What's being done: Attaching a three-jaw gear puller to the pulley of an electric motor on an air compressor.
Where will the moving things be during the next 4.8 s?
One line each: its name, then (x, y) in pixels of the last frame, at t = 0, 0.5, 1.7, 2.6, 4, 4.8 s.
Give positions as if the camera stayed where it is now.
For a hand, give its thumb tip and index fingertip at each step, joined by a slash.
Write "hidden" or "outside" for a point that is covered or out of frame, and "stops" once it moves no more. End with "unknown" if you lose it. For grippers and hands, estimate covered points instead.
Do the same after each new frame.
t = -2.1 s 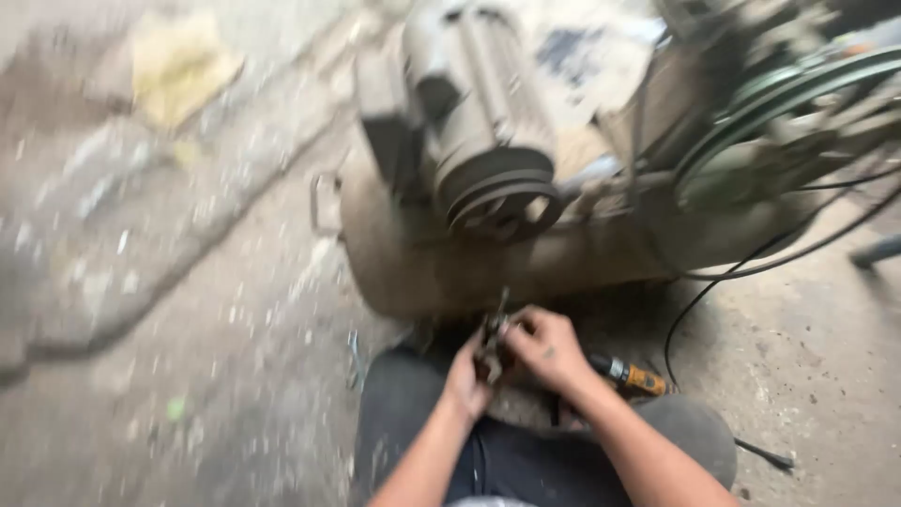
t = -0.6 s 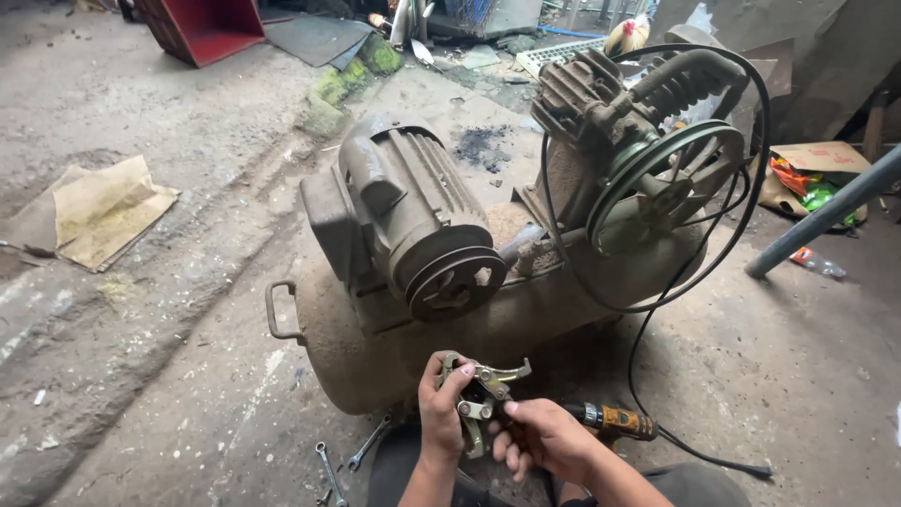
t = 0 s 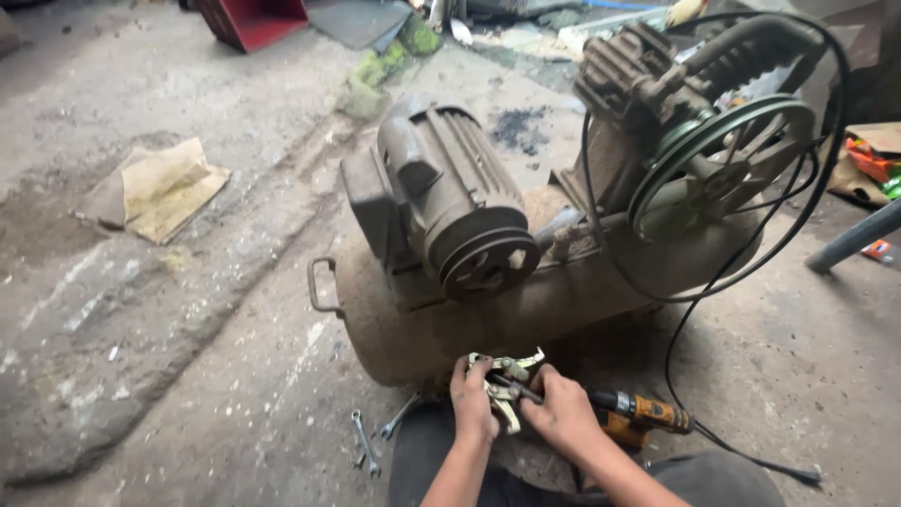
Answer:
three-jaw metal gear puller: (507, 386) (494, 378) (473, 423) (498, 405) (503, 359) (496, 357)
orange and black cordless drill: (645, 413) (645, 413) (758, 476) outside (827, 502) (827, 502)
left hand: (488, 360)/(485, 362) (469, 352)/(467, 346) (468, 418)/(474, 404) (496, 397)/(486, 403) (493, 346)/(479, 342) (484, 344)/(471, 335)
right hand: (526, 402)/(540, 397) (515, 384)/(514, 398) (757, 496)/(785, 488) outside/(717, 498) (532, 350)/(538, 376) (514, 379)/(519, 367)

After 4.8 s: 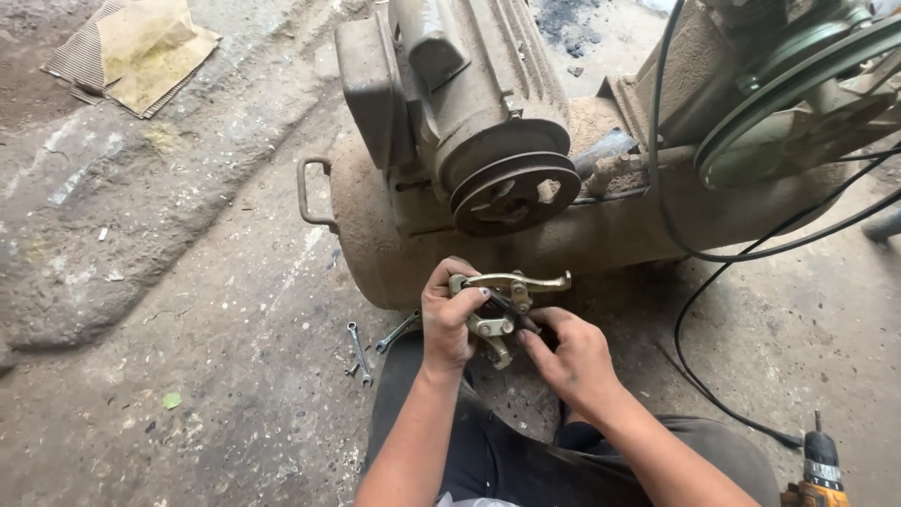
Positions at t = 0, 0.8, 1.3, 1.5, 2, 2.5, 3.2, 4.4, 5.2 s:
three-jaw metal gear puller: (503, 306) (512, 308) (513, 314) (520, 316) (523, 311) (515, 311) (504, 309) (516, 315) (521, 313)
left hand: (491, 291)/(478, 278) (505, 300)/(500, 289) (508, 302)/(504, 302) (512, 304)/(511, 303) (513, 300)/(508, 290) (510, 302)/(504, 293) (491, 293)/(481, 280) (498, 299)/(492, 288) (506, 293)/(495, 286)
right hand: (519, 331)/(526, 318) (510, 330)/(522, 320) (517, 332)/(517, 343) (524, 336)/(519, 324) (516, 329)/(529, 328) (505, 331)/(514, 331) (513, 324)/(519, 345) (532, 338)/(518, 337) (526, 340)/(529, 342)

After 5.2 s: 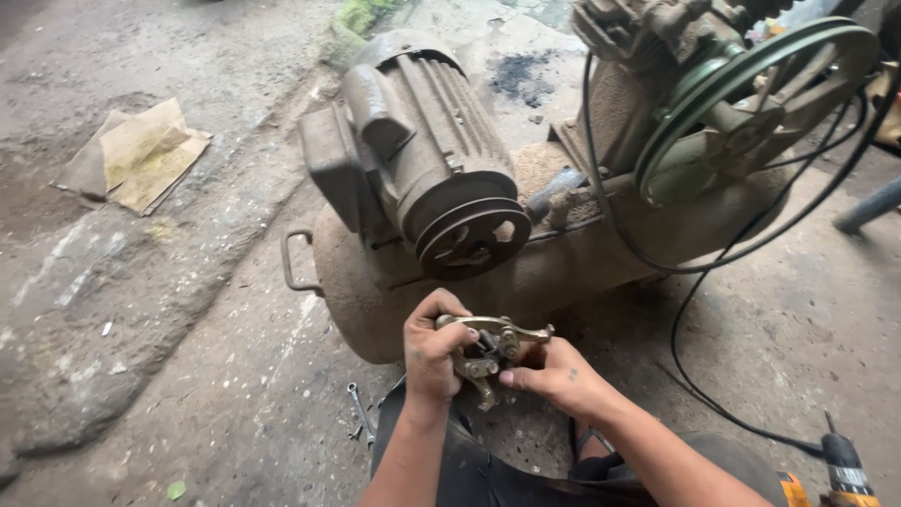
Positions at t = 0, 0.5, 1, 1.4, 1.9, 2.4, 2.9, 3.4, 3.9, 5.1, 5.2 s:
three-jaw metal gear puller: (490, 349) (487, 346) (483, 336) (484, 332) (445, 338) (491, 338) (488, 337) (483, 354) (474, 361) (481, 372) (478, 374)
left hand: (472, 332)/(460, 326) (470, 333)/(454, 330) (467, 321)/(458, 304) (466, 314)/(459, 296) (428, 326)/(421, 314) (483, 323)/(495, 324) (466, 305)/(462, 327) (468, 302)/(454, 322) (469, 320)/(456, 325) (468, 340)/(447, 342) (470, 344)/(448, 345)
right hand: (500, 376)/(505, 377) (504, 366)/(488, 379) (486, 364)/(495, 360) (482, 362)/(481, 338) (458, 363)/(461, 365) (499, 351)/(511, 370) (513, 353)/(498, 374) (510, 368)/(510, 383) (497, 386)/(489, 391) (495, 404)/(518, 386) (493, 408)/(498, 398)

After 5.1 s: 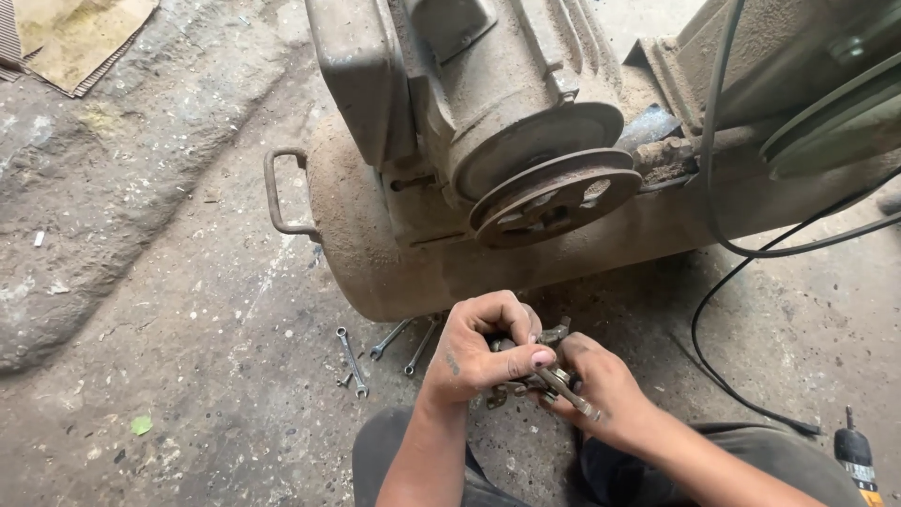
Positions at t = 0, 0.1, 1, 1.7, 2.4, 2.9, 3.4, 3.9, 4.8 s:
three-jaw metal gear puller: (536, 372) (536, 377) (533, 379) (524, 375) (527, 372) (542, 357) (580, 302) (580, 270) (553, 268)
left hand: (551, 354)/(517, 350) (553, 359)/(517, 354) (533, 344)/(506, 338) (521, 351)/(499, 337) (523, 341)/(504, 329) (553, 307)/(530, 304) (555, 299)/(542, 288) (515, 246)/(524, 256) (471, 260)/(476, 268)
right hand: (535, 396)/(563, 377) (538, 406)/(541, 392) (555, 400)/(523, 414) (534, 413)/(541, 400) (539, 389)/(517, 396) (569, 369)/(557, 348) (600, 298)/(600, 299) (609, 273)/(613, 262) (586, 263)/(604, 240)

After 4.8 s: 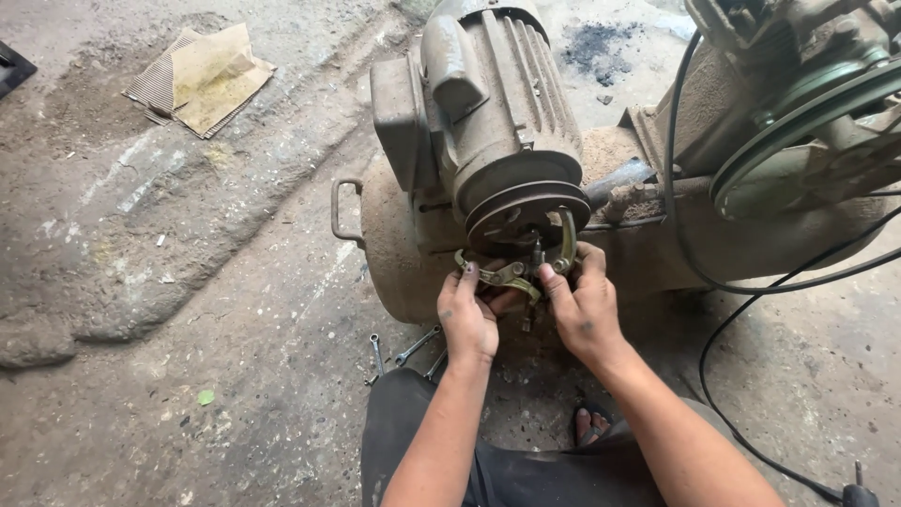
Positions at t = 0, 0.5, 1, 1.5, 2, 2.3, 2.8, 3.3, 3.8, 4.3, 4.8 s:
three-jaw metal gear puller: (529, 270) (538, 265) (538, 263) (539, 264) (541, 259) (543, 257) (532, 261) (529, 261) (532, 266) (532, 274) (526, 289)
left hand: (470, 261)/(474, 268) (485, 255)/(494, 259) (509, 278)/(514, 279) (532, 257)/(550, 255) (530, 265)/(535, 270) (524, 265)/(529, 272) (506, 242)/(522, 239) (503, 244)/(531, 239) (499, 236)/(545, 230) (508, 241)/(543, 263) (497, 268)/(538, 285)
right hand: (551, 266)/(569, 252) (569, 256)/(590, 254) (560, 254)/(559, 258) (545, 279)/(559, 259) (559, 274)/(565, 247) (559, 274)/(566, 248) (550, 286)/(593, 230) (513, 324)/(541, 326) (541, 320)/(561, 329) (530, 319)/(527, 335) (529, 328)/(528, 339)

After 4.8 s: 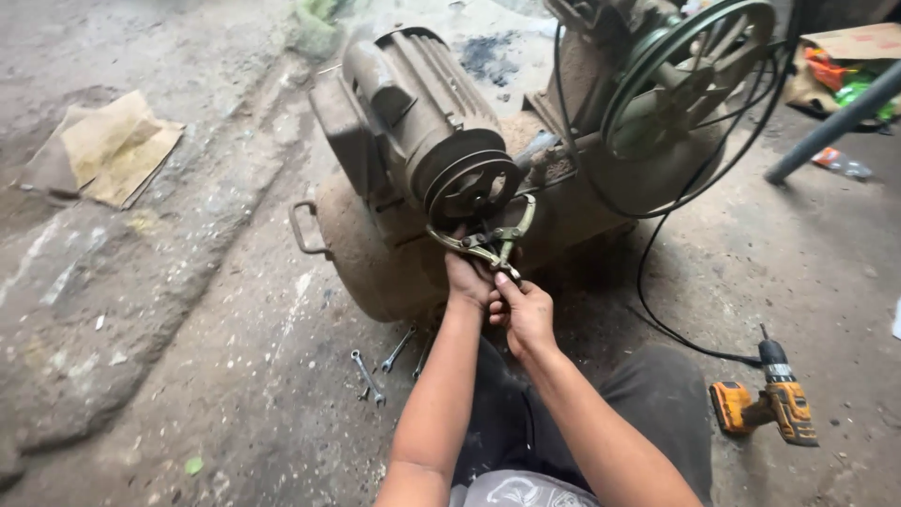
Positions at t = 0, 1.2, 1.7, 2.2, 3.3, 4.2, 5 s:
three-jaw metal gear puller: (489, 244) (523, 260) (544, 279) (566, 265) (541, 286) (517, 289) (511, 290)
left hand: (462, 231)/(497, 236) (479, 276)/(511, 258) (536, 282)/(533, 278) (542, 275)/(542, 281) (533, 230)/(524, 236) (518, 242)/(502, 248) (515, 251)/(503, 248)
right hand: (499, 275)/(501, 286) (551, 211)/(551, 217) (566, 257)/(571, 266) (617, 236)/(614, 239) (570, 309)/(558, 335) (523, 318)/(522, 316) (507, 314)/(501, 300)

